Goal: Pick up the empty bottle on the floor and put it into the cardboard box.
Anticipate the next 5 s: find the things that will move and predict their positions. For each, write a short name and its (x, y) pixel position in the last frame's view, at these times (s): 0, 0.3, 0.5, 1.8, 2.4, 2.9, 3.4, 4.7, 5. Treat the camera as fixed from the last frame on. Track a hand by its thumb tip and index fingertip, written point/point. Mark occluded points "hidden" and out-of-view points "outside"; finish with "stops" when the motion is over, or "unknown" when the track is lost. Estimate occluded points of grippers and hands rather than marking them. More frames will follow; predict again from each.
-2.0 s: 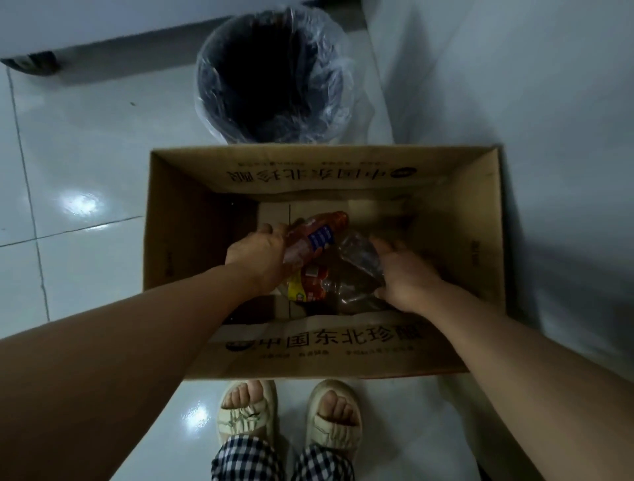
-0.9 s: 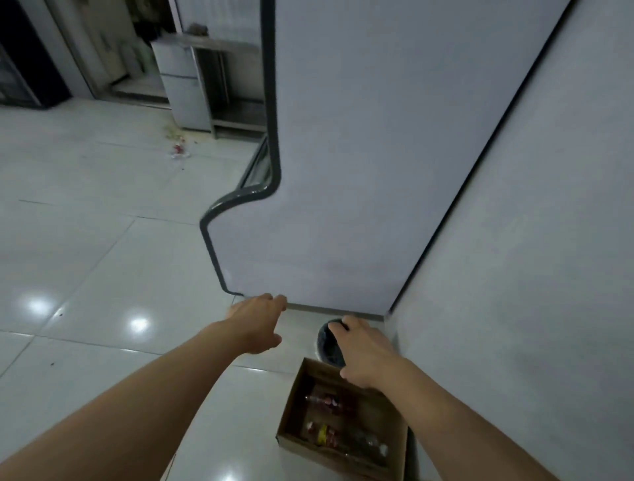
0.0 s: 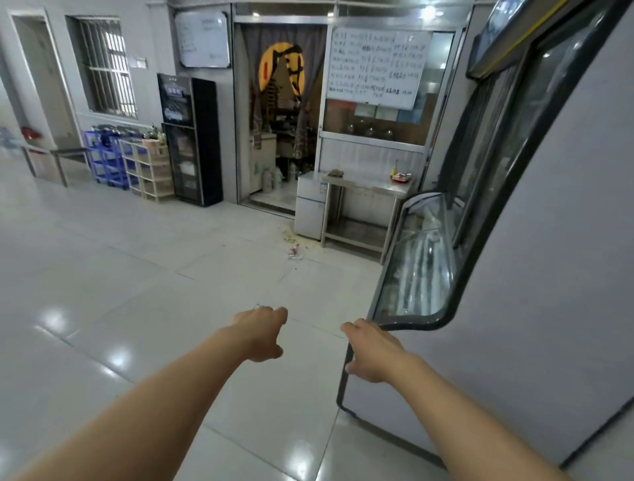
left hand: (283, 343)/(284, 312) (239, 298)/(241, 276) (234, 264)/(235, 248) (243, 184)/(244, 179) (258, 177)/(260, 174) (270, 177)/(273, 176) (284, 187)/(287, 188) (289, 245)/(296, 247) (292, 250)/(297, 252)
right hand: (348, 359)/(343, 328) (297, 303)/(295, 281) (282, 273)/(283, 258) (265, 188)/(270, 183) (276, 180)/(280, 176) (283, 180)/(288, 178) (295, 192)/(300, 192) (294, 251)/(300, 255) (294, 254)/(299, 258)

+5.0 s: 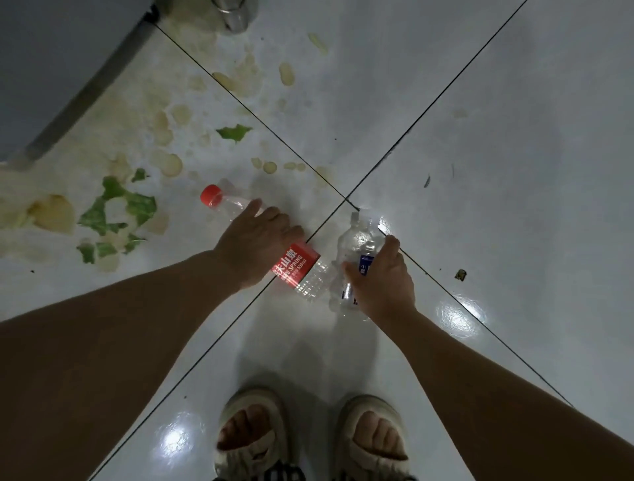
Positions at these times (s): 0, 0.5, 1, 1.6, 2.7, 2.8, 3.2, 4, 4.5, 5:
clear water bottle with red label and red cap: (275, 248) (224, 233) hidden hidden hidden hidden hidden hidden hidden hidden
small clear bottle with blue label and white cap: (360, 264) (529, 278) hidden hidden hidden hidden hidden hidden hidden hidden
left hand: (274, 258)/(294, 228) (265, 284)/(279, 145) unknown
right hand: (344, 260)/(384, 237) (532, 283)/(593, 205) unknown

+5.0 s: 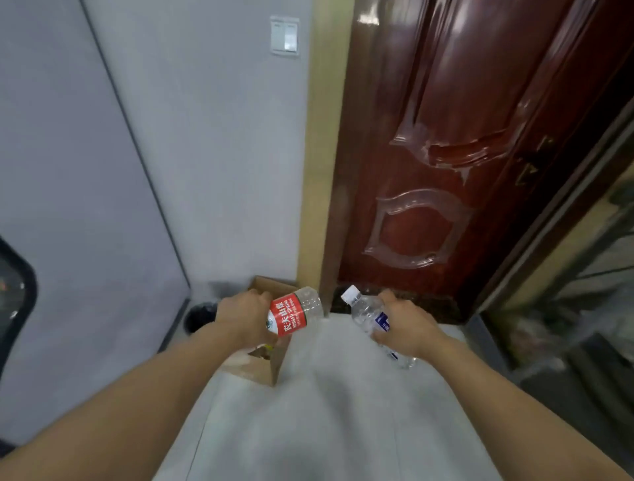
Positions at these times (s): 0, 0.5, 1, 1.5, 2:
clear water bottle with red label and red cap: (267, 321) (253, 262) (234, 266) (256, 295) (256, 327)
small clear bottle with blue label and white cap: (379, 324) (322, 242) (269, 226) (264, 259) (269, 302)
left hand: (282, 339)/(272, 302) (267, 268)/(251, 251) (246, 264)/(221, 264) (266, 287)/(248, 299) (263, 322)/(248, 333)
right hand: (372, 329)/(381, 304) (318, 244)/(319, 230) (267, 227)/(259, 219) (266, 262)/(258, 258) (271, 305)/(263, 300)

